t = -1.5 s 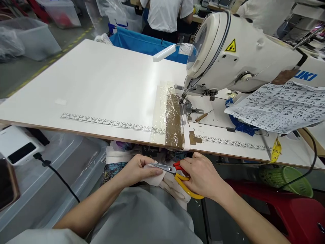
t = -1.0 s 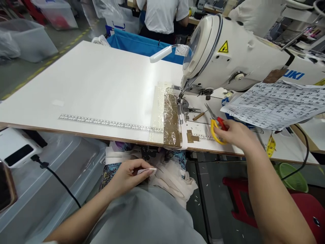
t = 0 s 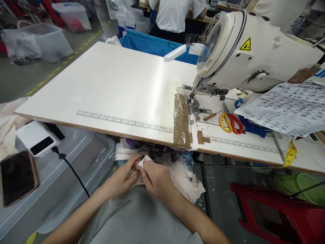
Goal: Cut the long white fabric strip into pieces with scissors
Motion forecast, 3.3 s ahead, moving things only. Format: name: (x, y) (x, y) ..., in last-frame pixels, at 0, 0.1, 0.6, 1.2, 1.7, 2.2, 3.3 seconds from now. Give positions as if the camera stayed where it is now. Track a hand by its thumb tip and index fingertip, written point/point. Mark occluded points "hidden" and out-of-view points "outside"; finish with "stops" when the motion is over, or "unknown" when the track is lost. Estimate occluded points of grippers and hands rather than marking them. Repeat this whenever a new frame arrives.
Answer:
white fabric strip: (143, 165) (141, 161) (126, 148) (131, 153) stops
white fabric strip: hidden hidden hidden hidden (176, 173) (178, 174) (186, 135)
left hand: (139, 172)/(141, 153) (139, 164)/(140, 151) (99, 146)/(100, 136) (160, 174)/(161, 179) (173, 168)/(172, 174) (180, 168)/(175, 174) (125, 117)/(123, 117)
right hand: (143, 169)/(142, 173) (143, 170)/(140, 171) (161, 161)/(156, 153) (180, 174)/(179, 175) (183, 162)/(179, 162) (185, 167)/(183, 174) (261, 150)/(249, 152)

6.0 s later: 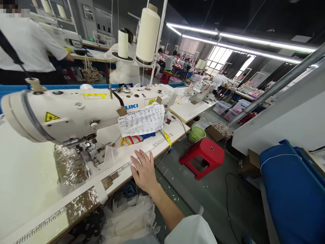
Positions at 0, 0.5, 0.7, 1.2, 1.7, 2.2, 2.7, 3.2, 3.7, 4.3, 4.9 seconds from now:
white fabric strip: (71, 197) (71, 198) (30, 227) outside outside outside outside outside outside outside outside
right hand: (131, 167)/(129, 159) (142, 159)/(140, 152) (129, 171)/(123, 164) (116, 186)/(113, 186) outside outside outside outside outside outside outside

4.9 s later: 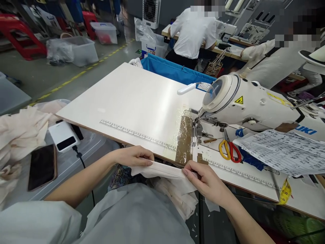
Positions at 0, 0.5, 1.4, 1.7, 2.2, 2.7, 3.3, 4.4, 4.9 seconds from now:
red and yellow scissors: (229, 148) (229, 148) (229, 148) (228, 146) (223, 187) (192, 175) (191, 176) (185, 174) (186, 175)
white fabric strip: (165, 174) (169, 173) (164, 167) (170, 162) (161, 171) (159, 170) (161, 170) (161, 176) (160, 176)
left hand: (153, 163)/(150, 168) (146, 158)/(148, 162) (159, 131)/(159, 138) (174, 157)/(178, 160) (171, 160)/(171, 165) (170, 162)/(165, 168) (169, 165)/(164, 169) (173, 169)/(163, 173) (171, 170)/(159, 173)
right hand: (184, 168)/(190, 179) (194, 173)/(198, 184) (186, 180)/(181, 178) (229, 147)/(233, 149) (210, 183)/(219, 182) (193, 176)/(201, 176) (194, 178)/(200, 177) (186, 175)/(193, 174) (187, 176)/(195, 177)

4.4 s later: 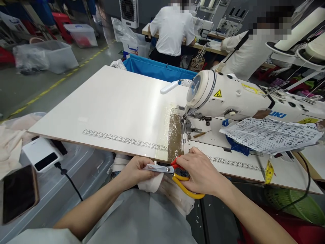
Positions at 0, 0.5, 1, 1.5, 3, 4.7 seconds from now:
red and yellow scissors: (177, 174) (178, 175) (184, 175) (222, 141) stops
white fabric strip: (151, 180) (151, 181) (152, 181) (144, 185) (128, 164) (131, 164)
left hand: (163, 172)/(154, 177) (161, 172)/(151, 177) (162, 173)/(158, 178) (140, 183)/(137, 185) (135, 173)/(139, 167) (99, 126)/(102, 125)
right hand: (178, 174)/(185, 172) (180, 175)/(187, 175) (179, 176)/(192, 178) (197, 163)/(195, 163) (185, 191)/(183, 189) (230, 161)/(222, 153)

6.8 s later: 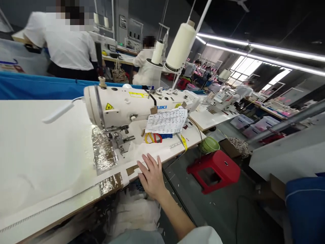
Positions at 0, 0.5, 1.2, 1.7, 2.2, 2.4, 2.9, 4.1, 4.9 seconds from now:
white fabric strip: (76, 188) (95, 178) (92, 195) (72, 230) outside outside (75, 243) outside outside
right hand: (141, 173)/(137, 163) (159, 158)/(157, 150) (141, 175)/(140, 172) (104, 215)/(86, 224) (77, 232)/(87, 232) (77, 225)/(84, 225) (82, 217)/(87, 218) (64, 227)/(93, 216) (75, 212)/(91, 212)

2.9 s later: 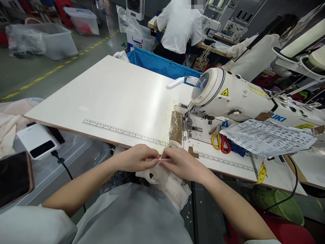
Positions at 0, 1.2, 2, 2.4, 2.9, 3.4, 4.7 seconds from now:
red and yellow scissors: (220, 140) (220, 140) (220, 140) (220, 140) (220, 140) (220, 140) (220, 150)
white fabric strip: (158, 173) (159, 177) (155, 168) (155, 174) (156, 175) (166, 176) (150, 164)
left hand: (161, 161)/(152, 167) (163, 163)/(155, 167) (151, 161)/(145, 164) (129, 160)/(129, 164) (127, 153)/(122, 153) (134, 152)/(134, 152) (160, 157)/(159, 159)
right hand: (163, 160)/(166, 164) (161, 159)/(171, 166) (173, 156)/(176, 163) (183, 177)/(188, 188) (188, 188)/(189, 196) (197, 180)/(197, 186) (219, 151)/(221, 151)

